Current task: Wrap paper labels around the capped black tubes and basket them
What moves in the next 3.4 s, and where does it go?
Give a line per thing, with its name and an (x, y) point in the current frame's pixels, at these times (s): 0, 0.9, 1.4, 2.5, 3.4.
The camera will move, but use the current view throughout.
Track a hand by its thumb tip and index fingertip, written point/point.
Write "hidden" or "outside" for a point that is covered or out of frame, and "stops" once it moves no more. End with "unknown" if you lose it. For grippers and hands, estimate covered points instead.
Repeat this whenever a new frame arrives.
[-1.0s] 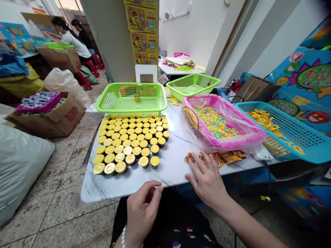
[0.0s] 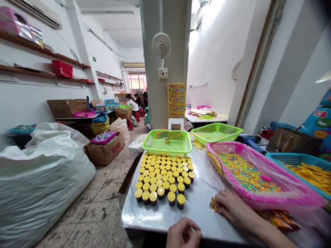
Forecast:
printed yellow paper label: (214, 205) (220, 209) (196, 229) (183, 232) (178, 232)
right hand: (219, 205)/(217, 208) (221, 209)/(219, 209) (197, 242)/(195, 213) (185, 231)/(185, 236) (182, 235)/(182, 241)

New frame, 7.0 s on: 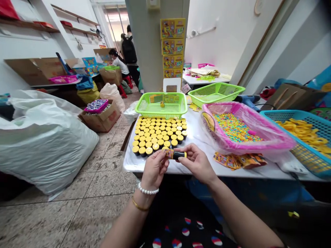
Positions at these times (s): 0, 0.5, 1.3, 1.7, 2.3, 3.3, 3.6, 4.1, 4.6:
printed yellow paper label: (170, 154) (170, 153) (173, 155) (178, 158) (177, 164) stops
black tube with yellow cap: (179, 156) (185, 154) (181, 154) (183, 158) (179, 165) (179, 163) stops
left hand: (169, 150)/(170, 152) (169, 151)/(169, 152) (173, 151)/(173, 154) (170, 158)/(164, 147) (182, 166)/(182, 159) (183, 163)/(181, 159) (183, 165)/(184, 160) stops
right hand: (178, 158)/(183, 153) (185, 155)/(186, 150) (180, 157)/(183, 151) (182, 163)/(184, 154) (188, 169)/(183, 161) (186, 169)/(184, 161) (184, 166)/(182, 160) (184, 169)/(182, 162) (185, 168)/(184, 162)

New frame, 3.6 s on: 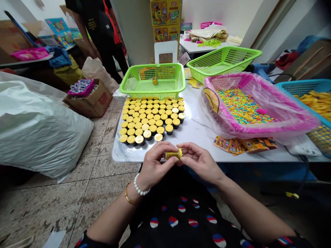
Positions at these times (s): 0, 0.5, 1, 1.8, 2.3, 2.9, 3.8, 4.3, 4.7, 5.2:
printed yellow paper label: (172, 155) (169, 156) (172, 154) (165, 158) (154, 162) (172, 156) (174, 152) (174, 151) (173, 151) (171, 144)
black tube with yellow cap: (174, 154) (171, 156) (173, 154) (168, 157) (156, 161) (174, 156) (176, 152) (176, 151) (176, 151) (174, 145)
left hand: (177, 159)/(178, 152) (175, 158)/(176, 152) (177, 160)/(176, 153) (87, 127)/(98, 131) (161, 168)/(161, 153) (179, 161)/(179, 152) (178, 158)/(178, 148) (180, 157)/(178, 147) (178, 158)/(172, 141) (170, 147)/(167, 148)
right hand: (178, 159)/(176, 151) (178, 162)/(176, 154) (179, 160)/(178, 153) (172, 160)/(173, 152) (165, 166)/(160, 156) (183, 161)/(180, 153) (184, 158)/(180, 150) (182, 155)/(180, 146) (183, 155)/(181, 147) (179, 148)/(180, 141)

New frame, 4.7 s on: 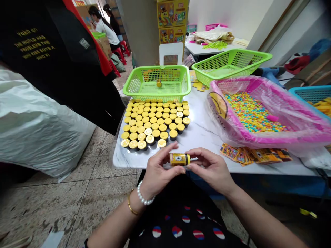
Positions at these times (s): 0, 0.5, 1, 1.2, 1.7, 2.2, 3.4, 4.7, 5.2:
printed yellow paper label: (178, 159) (177, 153) (180, 153) (176, 156) (171, 132) (166, 138) (171, 149) (183, 144) (183, 146)
black tube with yellow cap: (181, 159) (180, 153) (183, 153) (180, 156) (176, 133) (173, 138) (176, 149) (185, 145) (185, 146)
left hand: (184, 167)/(177, 149) (176, 156)/(172, 156) unknown
right hand: (189, 164)/(187, 155) (185, 157)/(187, 149) (187, 159)/(189, 148) (185, 161)/(186, 150) (183, 141)/(185, 129) (183, 145)/(183, 133) (191, 155)/(187, 148) (195, 153)/(196, 144) (195, 152)/(195, 143)

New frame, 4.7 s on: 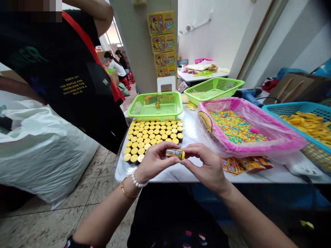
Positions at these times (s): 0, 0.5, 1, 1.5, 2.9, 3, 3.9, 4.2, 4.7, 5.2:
printed yellow paper label: (174, 154) (174, 156) (178, 158) (176, 157) (178, 162) (177, 162) (179, 171) (180, 169) (182, 173) (175, 166)
black tube with yellow cap: (176, 154) (176, 156) (180, 158) (177, 158) (180, 161) (179, 162) (182, 171) (182, 170) (184, 172) (177, 167)
left hand: (181, 161)/(179, 149) (183, 162)/(181, 147) (185, 166)/(184, 155) (182, 161)/(180, 155) (182, 166)/(181, 156) (184, 167)/(181, 158) (185, 173)/(187, 169) (184, 169)/(186, 166) (188, 182)/(187, 168) (182, 168)/(180, 166)
right hand: (184, 161)/(183, 153) (184, 160)/(184, 153) (185, 164)/(184, 156) (185, 164)/(184, 155) (185, 166)/(183, 155) (186, 170)/(183, 157) (187, 175)/(185, 168) (188, 174)/(187, 167) (188, 174)/(185, 169) (188, 179)/(185, 164)

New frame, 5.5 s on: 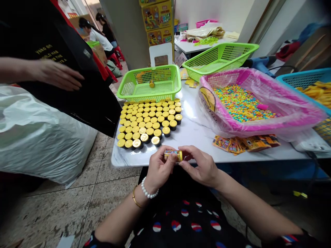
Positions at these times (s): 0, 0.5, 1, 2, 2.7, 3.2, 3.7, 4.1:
printed yellow paper label: (172, 156) (179, 160) (179, 158) (174, 153) (169, 157) stops
black tube with yellow cap: (174, 156) (181, 161) (181, 158) (176, 153) (172, 156) stops
left hand: (178, 153)/(176, 153) (182, 160)/(185, 156) (175, 154)/(176, 152) (171, 157)/(169, 160) (177, 162)/(174, 153) (178, 163)/(174, 151) (179, 165)/(180, 153) (177, 166)/(174, 148)
right hand: (181, 162)/(179, 149) (185, 167)/(188, 160) (186, 162)/(187, 154) (181, 160)/(182, 149) (181, 161)/(178, 152) (181, 163)/(180, 152) stops

